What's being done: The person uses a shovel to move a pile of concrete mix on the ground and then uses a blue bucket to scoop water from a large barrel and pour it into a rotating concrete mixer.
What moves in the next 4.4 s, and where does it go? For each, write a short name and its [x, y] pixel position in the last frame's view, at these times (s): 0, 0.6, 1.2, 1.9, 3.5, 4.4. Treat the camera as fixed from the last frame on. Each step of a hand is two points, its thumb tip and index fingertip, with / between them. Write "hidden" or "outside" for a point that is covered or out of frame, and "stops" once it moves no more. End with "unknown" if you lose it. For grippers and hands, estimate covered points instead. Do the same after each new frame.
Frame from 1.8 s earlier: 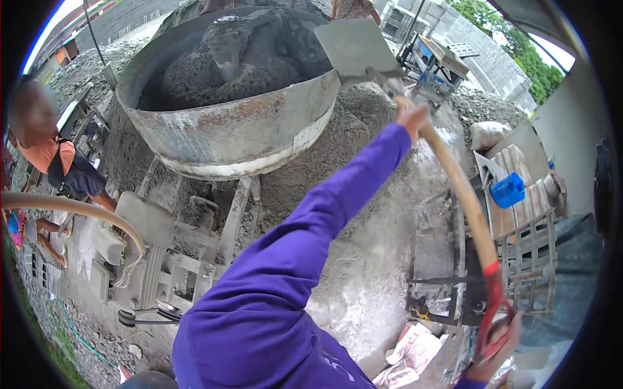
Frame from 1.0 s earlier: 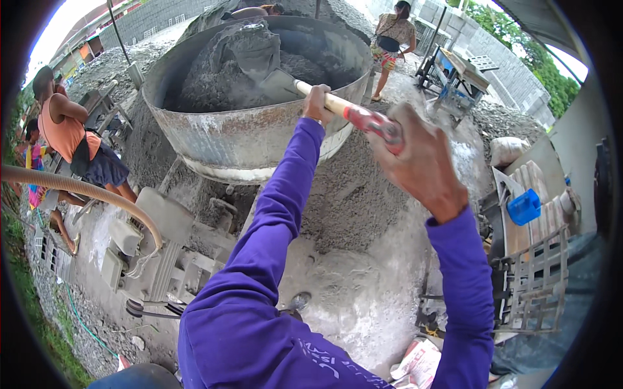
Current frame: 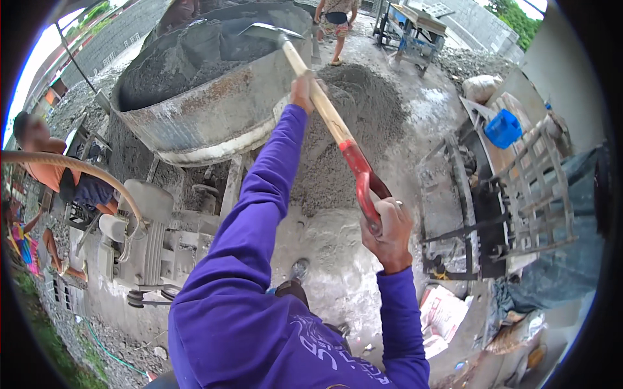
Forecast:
shovel with wooden shaft and red handle: [325, 109] [373, 305] [349, 332] [342, 323] [260, 54] [302, 94]
left hand: [312, 67]/[312, 70] [372, 275]/[371, 279] [347, 320]/[346, 322] [343, 306]/[341, 309] [268, 44]/[271, 46] [302, 64]/[307, 67]
right hand: [368, 214]/[374, 208] [390, 385]/[391, 385] outside outside [245, 35]/[266, 35] [351, 191]/[358, 187]

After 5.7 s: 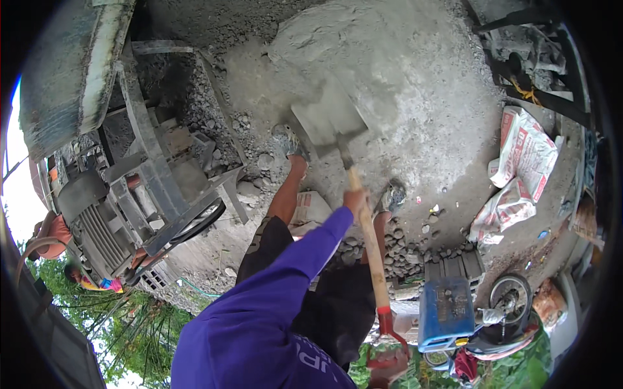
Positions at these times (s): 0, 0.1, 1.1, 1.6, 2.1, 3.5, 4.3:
shovel with wooden shaft and red handle: [366, 220] [333, 175] [321, 193] hidden hidden hidden [422, 232]
left hand: [366, 185]/[365, 190] [338, 145]/[337, 150] [340, 123]/[338, 131] unknown
right hand: [397, 346]/[394, 348] [378, 316]/[373, 320] outside unknown

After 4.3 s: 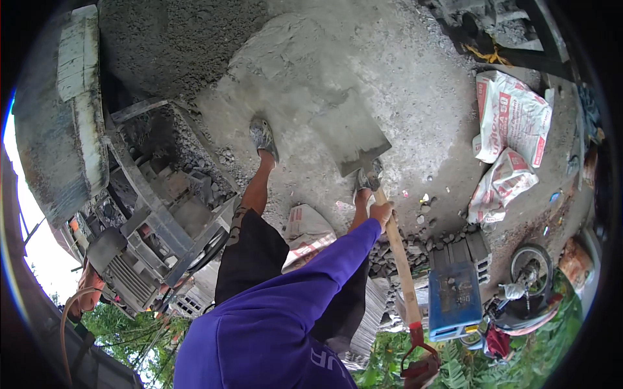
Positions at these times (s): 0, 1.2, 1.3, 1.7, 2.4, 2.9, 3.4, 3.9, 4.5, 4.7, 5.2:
shovel with wooden shaft and red handle: [393, 235] [357, 191] [361, 208] [327, 147] [310, 211] hidden hidden hidden hidden hidden [448, 197]
left hand: [397, 205]/[393, 205] [356, 156]/[355, 163] [359, 174]/[358, 180] [325, 114]/[325, 119] [314, 161]/[311, 161] unknown
right hand: [435, 364]/[430, 357] [413, 328]/[409, 329] [413, 333]/[409, 334] [396, 269]/[392, 272] [361, 362]/[353, 353] unknown

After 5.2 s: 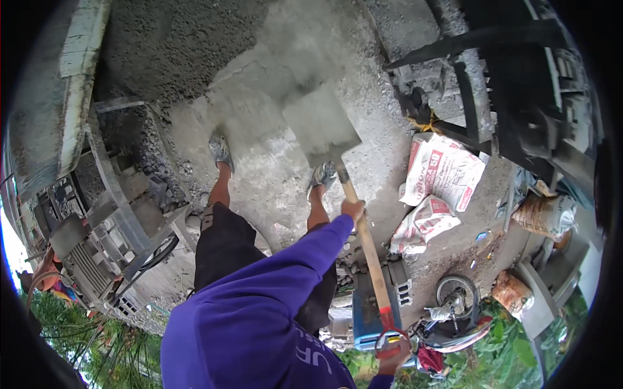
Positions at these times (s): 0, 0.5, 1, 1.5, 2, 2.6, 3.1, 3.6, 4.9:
shovel with wooden shaft and red handle: [364, 231] [323, 156] [278, 137] hidden hidden hidden hidden [325, 202] [234, 154]
left hand: [358, 194]/[356, 198] [321, 132]/[320, 136] [271, 98]/[267, 104] unknown
right hand: [402, 332]/[400, 329] [379, 260]/[376, 263] [356, 265]/[350, 271] unknown

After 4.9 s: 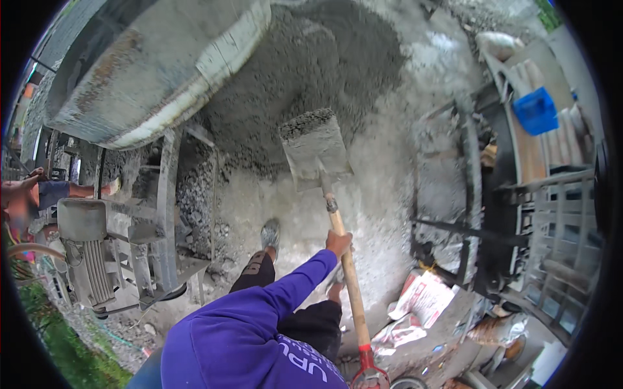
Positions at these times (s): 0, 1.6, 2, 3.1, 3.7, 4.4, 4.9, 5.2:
shovel with wooden shaft and red handle: [348, 265] [134, 177] [334, 281] [268, 265] [324, 210] [280, 151] [364, 304] [361, 327]
left hand: [349, 231]/[345, 235] [161, 34]/[165, 43] [341, 227]/[341, 231] [273, 244]/[272, 248] [350, 129]/[348, 139] [268, 20]/[272, 32] [368, 281]/[367, 284] [362, 310]/[360, 312]
right hand: [382, 371]/[374, 374] [274, 375]/outside [363, 375]/[363, 374] [289, 343]/[288, 345] outside [347, 332]/[361, 337] [383, 384]/[381, 383] outside/[386, 388]

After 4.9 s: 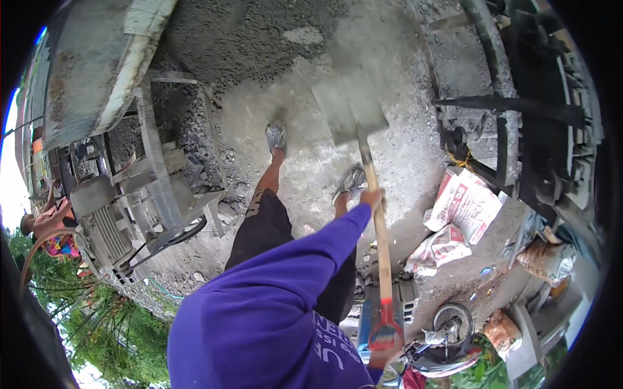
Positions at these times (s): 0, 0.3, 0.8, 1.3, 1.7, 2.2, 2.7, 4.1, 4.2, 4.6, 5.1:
shovel with wooden shaft and red handle: [379, 219] [381, 251] [341, 147] [340, 147] outside outside [392, 164] [366, 125] [368, 136] [364, 15] hidden
left hand: [384, 189]/[384, 194] [386, 229]/[385, 232] [343, 125]/[343, 129] [344, 106]/[342, 111] unknown
right hand: [397, 332]/[395, 330] [401, 345]/[397, 340] [377, 243]/[374, 245] [375, 311]/[374, 302] [345, 279]/[350, 251] [185, 114]/[192, 112] [431, 291]/[429, 289] [430, 229]/[429, 231] [431, 242]/[430, 246] [462, 240]/[449, 249] outside

